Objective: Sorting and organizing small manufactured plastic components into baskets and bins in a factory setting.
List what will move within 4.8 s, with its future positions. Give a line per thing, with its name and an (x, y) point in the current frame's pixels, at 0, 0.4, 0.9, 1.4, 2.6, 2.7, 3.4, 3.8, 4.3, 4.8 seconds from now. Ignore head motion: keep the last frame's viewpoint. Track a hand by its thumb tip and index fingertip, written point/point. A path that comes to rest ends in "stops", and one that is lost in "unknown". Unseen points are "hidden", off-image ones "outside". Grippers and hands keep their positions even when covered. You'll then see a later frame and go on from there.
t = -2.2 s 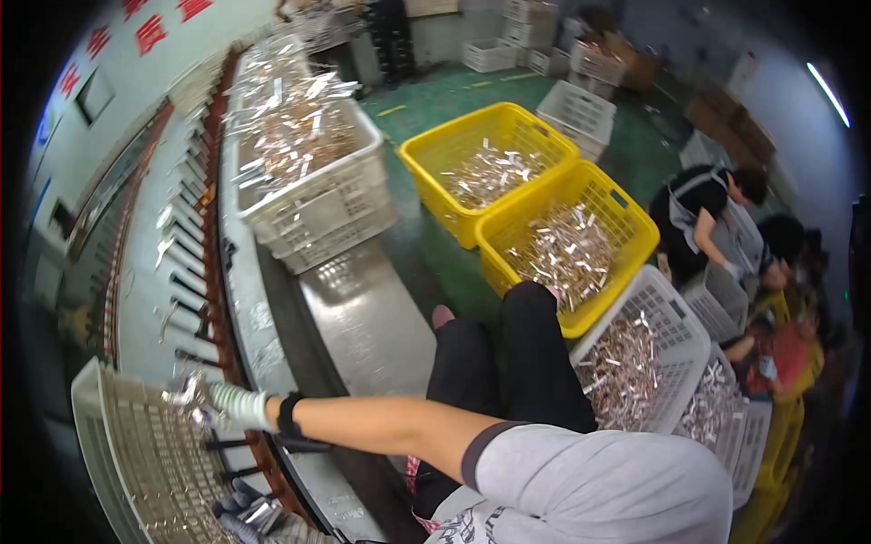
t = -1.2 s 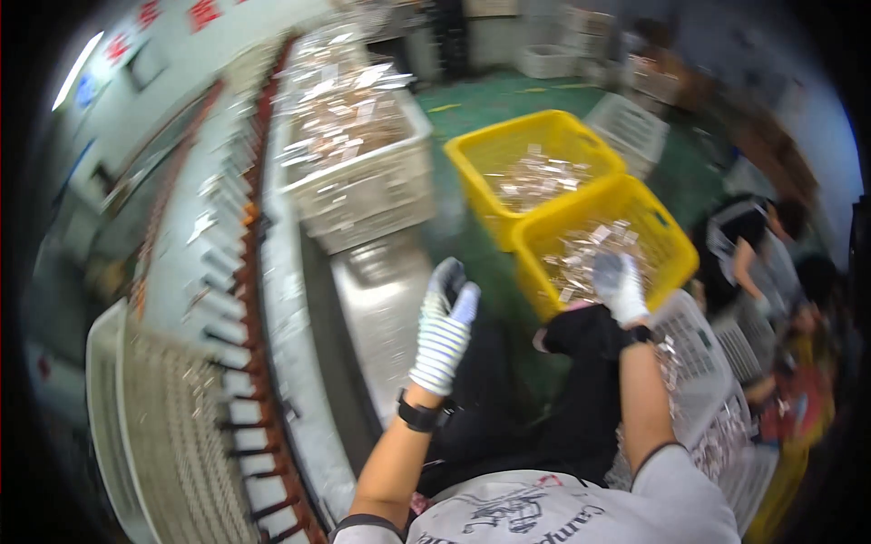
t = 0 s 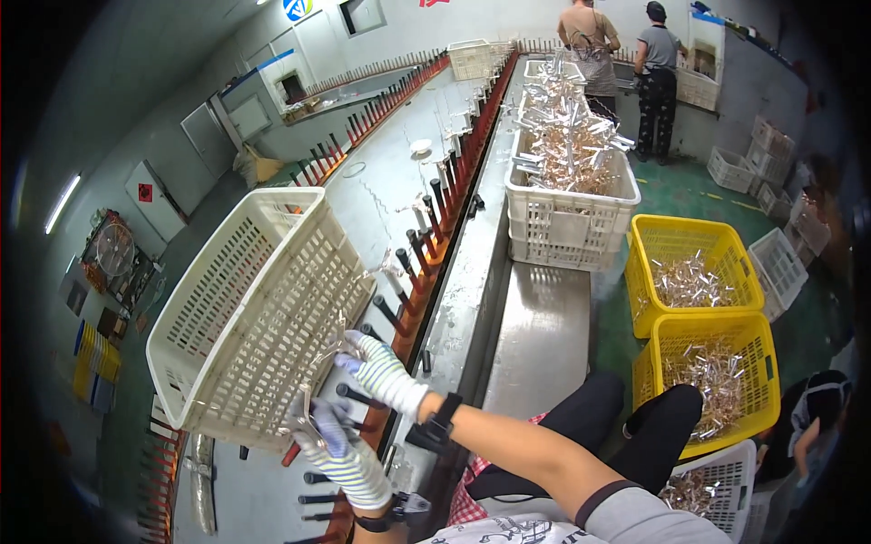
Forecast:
bunch of silver plastic parts with wavy prongs: (302, 415) (366, 336) (311, 378) (339, 362) (392, 274) (370, 270) (348, 282) (713, 319) hidden hidden
bunch of silver plastic parts with wavy prongs: (336, 347) (457, 256) (426, 260) (400, 266) (625, 323) (643, 364) hidden hidden hidden hidden
left hand: (318, 412)/(306, 395) (382, 331)/(363, 324) (308, 367)/(310, 351) (336, 356)/(343, 346) (396, 281)/(398, 290) (390, 287)/(391, 287) (374, 280)/(360, 258) (708, 330)/(706, 309) (499, 327)/(455, 303) (386, 418)/(342, 407)
right hand: (340, 361)/(341, 335) (440, 263)/(439, 257) (421, 260)/(412, 249) (393, 285)/(388, 272) (614, 325)/(609, 321) (641, 356)/(636, 355) (646, 341)/(637, 331) (627, 397)/(617, 396) (631, 398)/(625, 395) (608, 358)/(602, 351)

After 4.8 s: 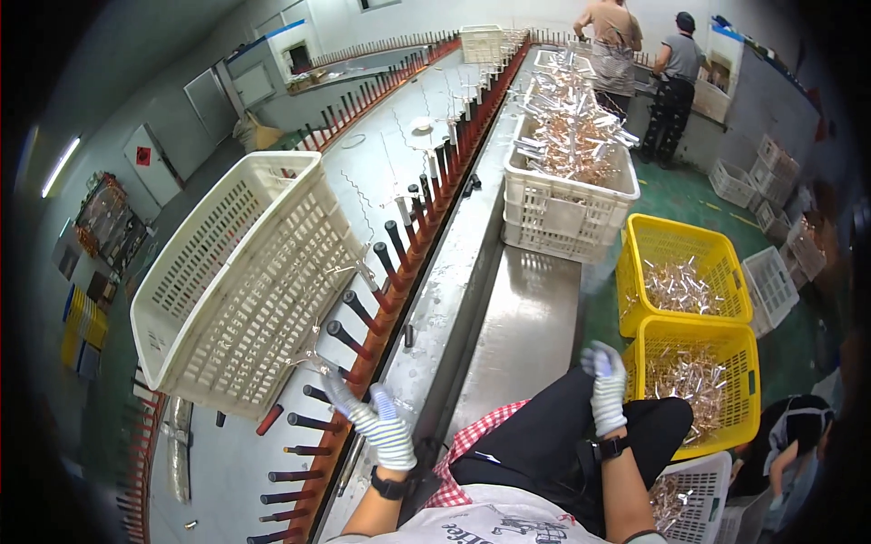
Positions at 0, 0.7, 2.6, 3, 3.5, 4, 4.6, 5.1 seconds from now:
bunch of silver plastic parts with wavy prongs: (309, 356) (295, 387) (295, 375) (316, 356) (374, 288) (317, 262) hidden hidden
bunch of silver plastic parts with wavy prongs: hidden (316, 343) (431, 238) (396, 263) (570, 282) (681, 507) hidden hidden
left hand: (372, 389)/(329, 373) (328, 381)/(313, 365) (301, 370)/(313, 359) (334, 358)/(342, 348) (393, 301)/(385, 272) (357, 298)/(338, 269) (679, 476)/(694, 444) (419, 374)/(373, 343)
right hand: (600, 351)/(595, 344) (332, 341)/(321, 323) (415, 244)/(419, 226) (369, 278)/(381, 261) (575, 289)/(552, 274) (691, 515)/(681, 515) (655, 499)/(656, 492) (689, 397)/(681, 382)

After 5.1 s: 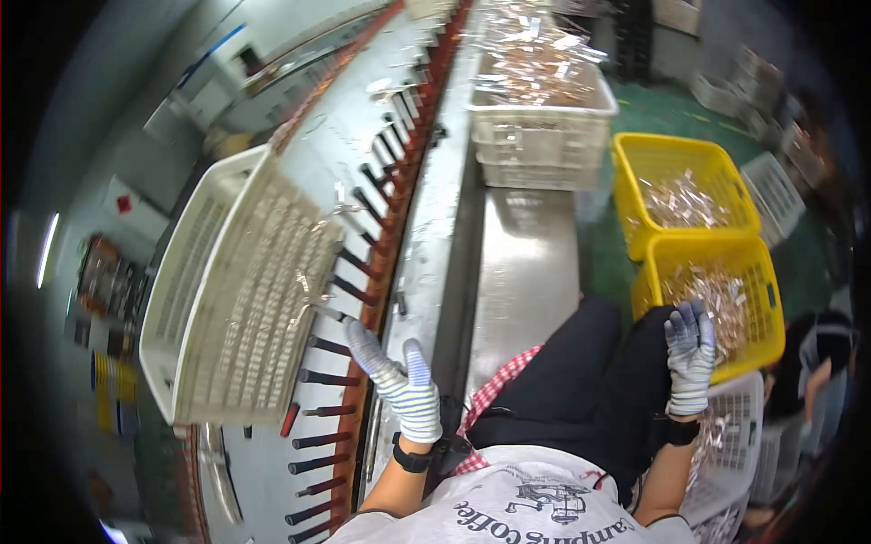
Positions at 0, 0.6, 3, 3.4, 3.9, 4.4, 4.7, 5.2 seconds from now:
bunch of silver plastic parts with wavy prongs: (317, 303) (323, 310) (272, 344) (263, 342) (270, 340) (275, 336) (340, 296) (731, 387)
bunch of silver plastic parts with wavy prongs: hidden hidden (367, 204) (379, 201) (399, 175) (367, 192) (510, 184) hidden
left hand: (408, 346)/(353, 325) (342, 321)/(329, 312) (270, 337)/(280, 313) (262, 341)/(274, 316) (269, 341)/(276, 315) (269, 336)/(279, 316) (374, 298)/(382, 279) (737, 393)/(736, 380)
right hand: (706, 318)/(695, 302) (639, 304)/(627, 299) (364, 223)/(366, 214) (370, 209)/(361, 202) (381, 186)/(379, 170) (364, 179)/(349, 174) (498, 188)/(470, 175) (698, 449)/(701, 443)

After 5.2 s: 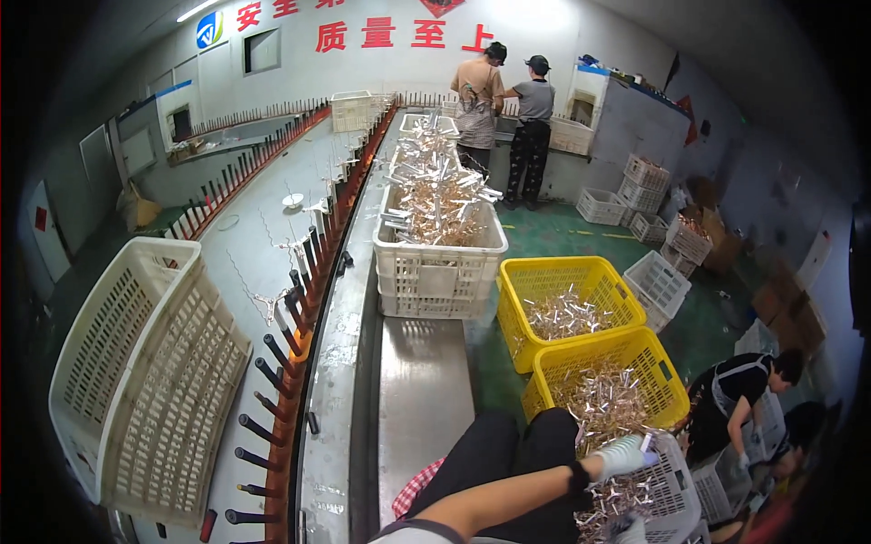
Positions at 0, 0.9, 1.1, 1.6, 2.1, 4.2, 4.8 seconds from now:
bunch of silver plastic parts with wavy prongs: (269, 302) (233, 389) (284, 381) (225, 374) (249, 365) hidden hidden
left hand: (647, 453)/(643, 446) (246, 389)/(243, 379) (306, 384)/(294, 371) (253, 370)/(248, 373) (264, 352)/(259, 345) (628, 481)/(638, 446) (244, 404)/(236, 395)
right hand: (628, 513)/(628, 507) (570, 399)/(556, 395) (565, 403)/(552, 398) (565, 404)/(552, 399) (569, 403)/(556, 398) (675, 509)/(667, 503) (542, 416)/(529, 413)

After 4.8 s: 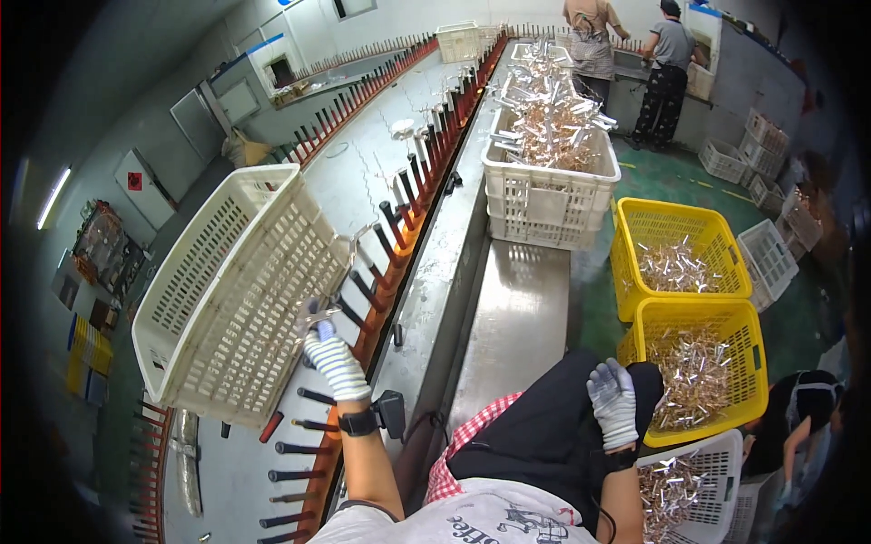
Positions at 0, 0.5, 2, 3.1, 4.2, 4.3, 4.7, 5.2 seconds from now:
bunch of silver plastic parts with wavy prongs: (318, 317) (338, 299) (341, 271) (719, 370) hidden hidden hidden hidden
bunch of silver plastic parts with wavy prongs: hidden hidden hidden hidden (351, 265) (349, 264) (360, 252) (378, 251)
left hand: (324, 313)/(318, 305) (348, 290)/(334, 288) (357, 274)/(342, 265) (715, 395)/(716, 371) (365, 263)/(352, 253) (359, 262)/(348, 253) (375, 247)/(363, 248) (405, 235)/(398, 235)

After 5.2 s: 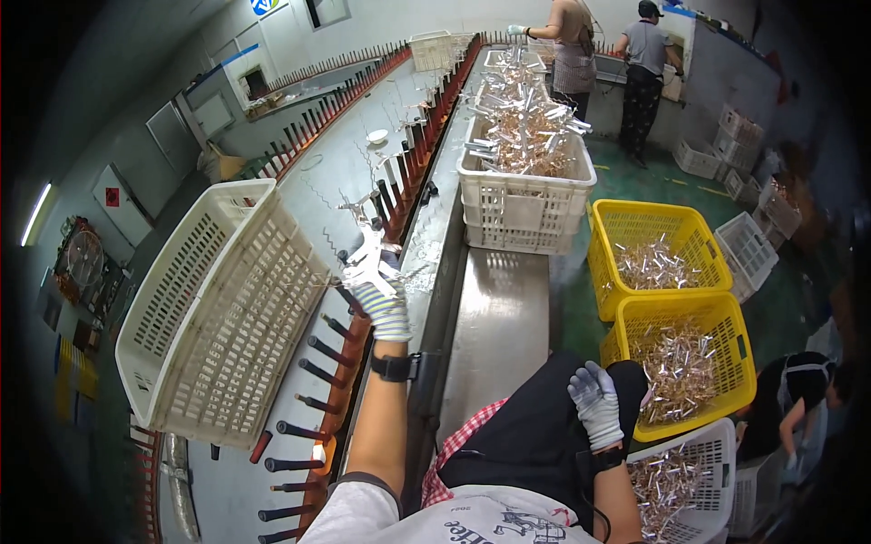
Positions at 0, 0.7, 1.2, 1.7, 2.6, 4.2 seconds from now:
bunch of silver plastic parts with wavy prongs: (372, 261) (350, 278) (321, 268) (605, 347) hidden hidden
left hand: (398, 245)/(391, 245) (352, 270)/(334, 259) (393, 272)/(381, 263) (597, 381)/(612, 368) (378, 350)/(340, 333) (331, 300)/(318, 287)

